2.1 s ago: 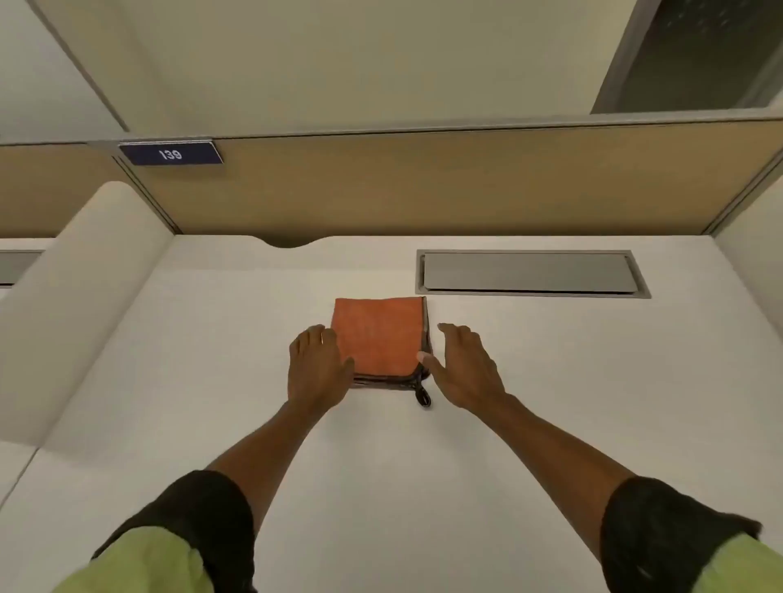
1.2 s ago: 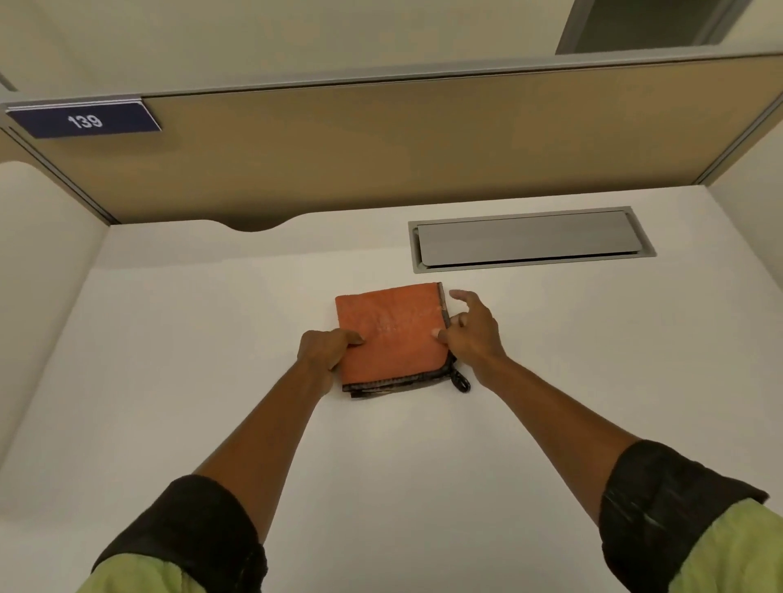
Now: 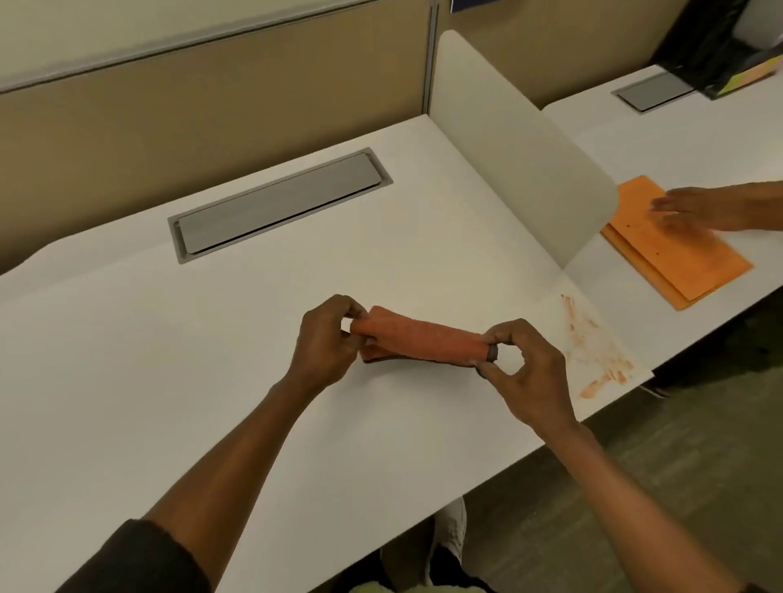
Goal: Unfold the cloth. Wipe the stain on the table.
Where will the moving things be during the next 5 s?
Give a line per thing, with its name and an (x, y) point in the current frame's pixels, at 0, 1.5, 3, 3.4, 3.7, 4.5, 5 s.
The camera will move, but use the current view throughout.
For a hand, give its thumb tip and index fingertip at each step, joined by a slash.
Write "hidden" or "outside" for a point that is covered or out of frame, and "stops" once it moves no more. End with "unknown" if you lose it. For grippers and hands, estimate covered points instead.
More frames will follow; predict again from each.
orange cloth with dark trim: (425, 340) (499, 391) (526, 390) (520, 416) (533, 350) (530, 413) (516, 374)
left hand: (360, 338)/(363, 322) (405, 403)/(377, 367) (424, 399)/(401, 362) (423, 399)/(401, 363) (425, 398)/(402, 362) (449, 388)/(437, 350) (452, 387)/(440, 349)
right hand: (480, 361)/(490, 340) (479, 395)/(476, 344) (495, 402)/(513, 336) (498, 431)/(505, 366) (511, 353)/(522, 305) (508, 428)/(514, 363) (505, 381)/(494, 330)

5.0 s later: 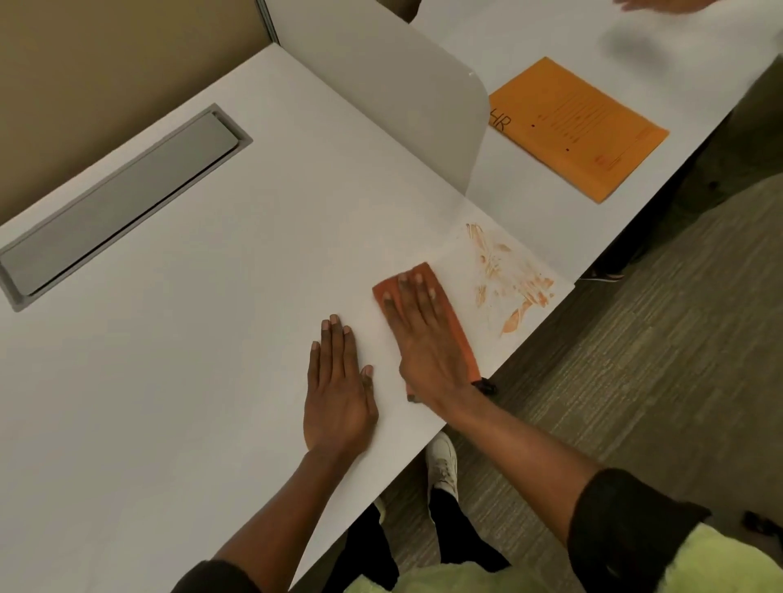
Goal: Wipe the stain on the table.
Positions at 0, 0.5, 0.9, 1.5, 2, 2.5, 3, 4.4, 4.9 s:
orange cloth with dark trim: (428, 330) (493, 286) (492, 262) (474, 305) (469, 286) (468, 311) (456, 356) (489, 279) (487, 320)
right hand: (416, 342)/(393, 288) (450, 296)/(491, 239) (468, 259)/(487, 211) (434, 333)/(447, 260) (441, 289)/(449, 238) (435, 319)/(446, 260) (424, 366)/(432, 299) (465, 270)/(485, 232) (452, 322)/(477, 269)

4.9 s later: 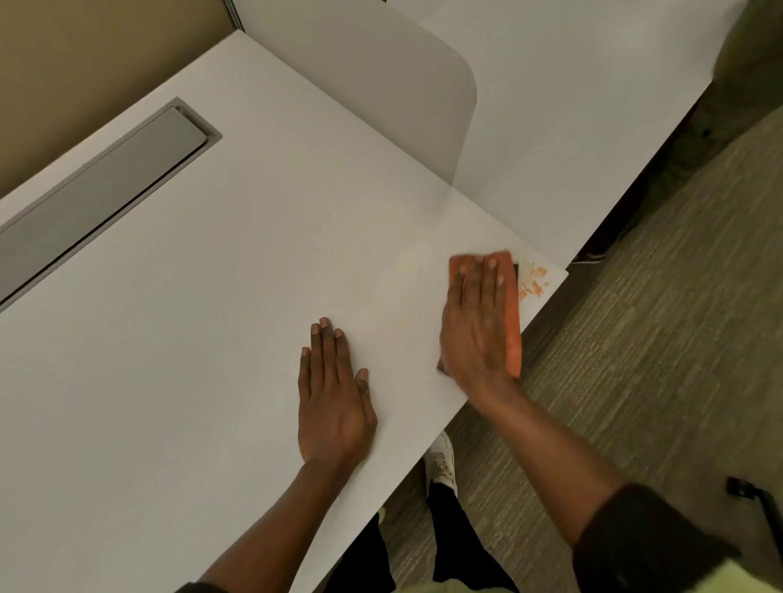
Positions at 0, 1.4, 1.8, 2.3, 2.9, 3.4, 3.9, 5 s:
orange cloth with dark trim: (483, 314) (475, 292) (474, 369) (488, 381) (490, 375) (507, 296) (502, 272) (504, 264)
left hand: (356, 370)/(331, 332) (356, 370)/(331, 331) (357, 369)/(331, 331) (400, 359)/(376, 319) stops
right hand: (448, 317)/(471, 262) (449, 301)/(452, 243) (443, 377)/(447, 313) (465, 399)/(458, 329) (479, 386)/(453, 327) (478, 289)/(500, 243) (476, 272)/(484, 219) (487, 267)/(475, 215)

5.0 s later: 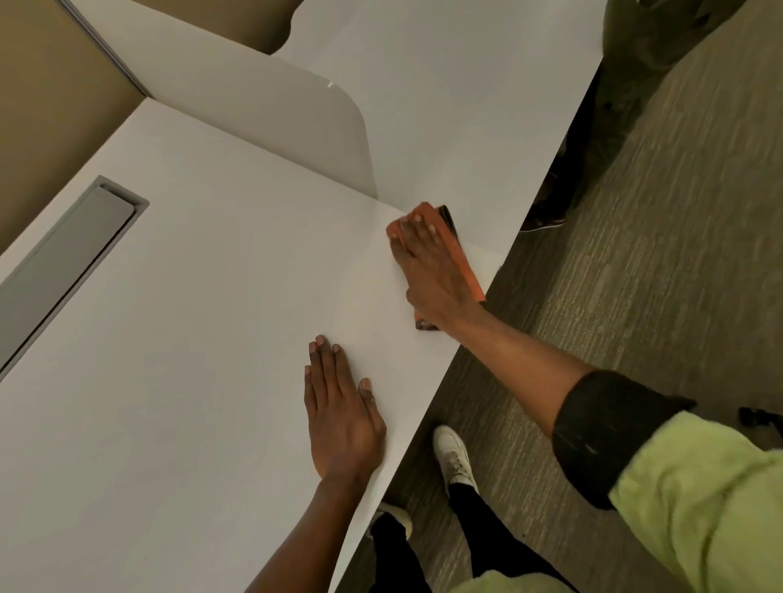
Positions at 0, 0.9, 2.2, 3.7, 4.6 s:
orange cloth with dark trim: (437, 264) (417, 241) (464, 338) (439, 321) (444, 278)
right hand: (422, 271)/(397, 224) (406, 245)/(374, 212) (453, 352)/(412, 311) (422, 331)/(396, 281) (422, 279)/(400, 239)

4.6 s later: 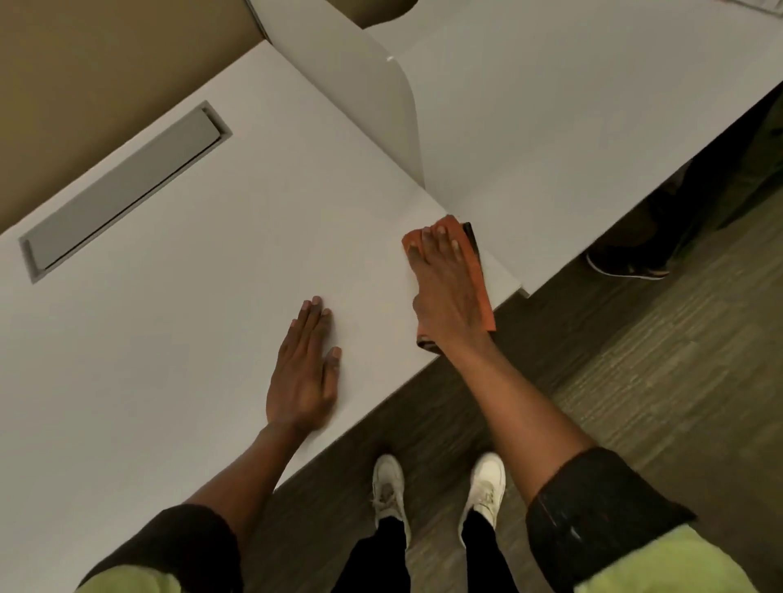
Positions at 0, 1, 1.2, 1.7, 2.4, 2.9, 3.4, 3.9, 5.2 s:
orange cloth with dark trim: (449, 282) (431, 393) (415, 393) (410, 394) (435, 375) (436, 378) (491, 327) (495, 319) (434, 414)
left hand: (334, 347)/(325, 309) (338, 345)/(327, 309) (338, 344)/(325, 310) (379, 329)/(338, 312) (378, 329)/(339, 309) (377, 330)/(339, 310) (376, 328)/(343, 308) (377, 327)/(343, 306) (354, 328)/(336, 307)
right hand: (427, 276)/(418, 229) (412, 405)/(431, 351) (404, 400)/(435, 356) (409, 395)/(448, 365) (431, 373)/(473, 341) (432, 378)/(472, 343) (489, 330)/(526, 296) (501, 324)/(536, 291) (453, 414)/(458, 357)

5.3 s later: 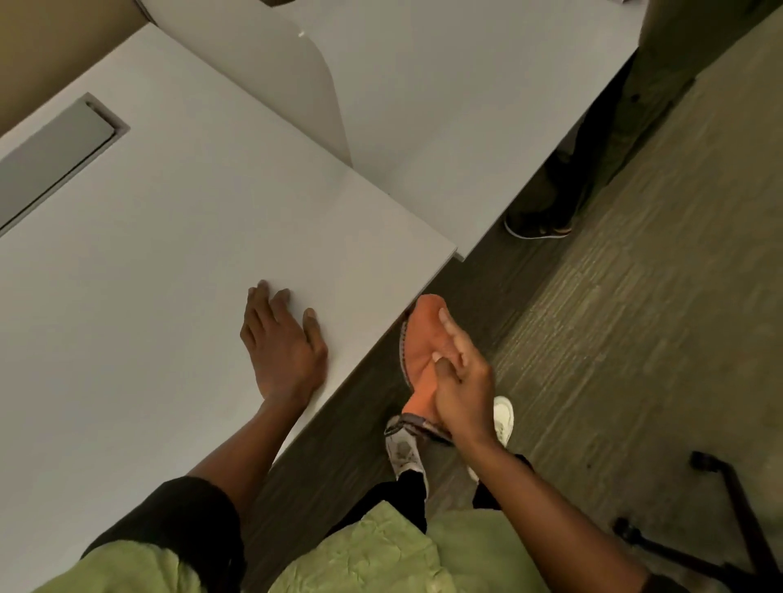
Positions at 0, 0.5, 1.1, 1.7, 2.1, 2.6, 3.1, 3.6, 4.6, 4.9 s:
orange cloth with dark trim: (427, 364) (431, 319) (504, 315) (473, 257) (438, 220) (468, 252) (407, 203) (494, 271) (473, 243) (479, 273)
left hand: (307, 313)/(285, 296) (310, 310)/(287, 294) (382, 268)/(352, 264) (373, 245)/(340, 258) (373, 248)/(340, 260) (377, 246)/(341, 259) (379, 245)/(343, 260) (379, 246)/(343, 259) (366, 257)/(339, 261) (361, 260)/(337, 261)
right hand: (440, 362)/(440, 313) (438, 323)/(438, 274) (512, 305)/(498, 272) (470, 249)/(444, 219) (436, 206)/(410, 185) (458, 244)/(440, 211) (400, 193)/(382, 173) (489, 262)/(468, 235) (452, 255)/(427, 227) (453, 297)/(435, 240)

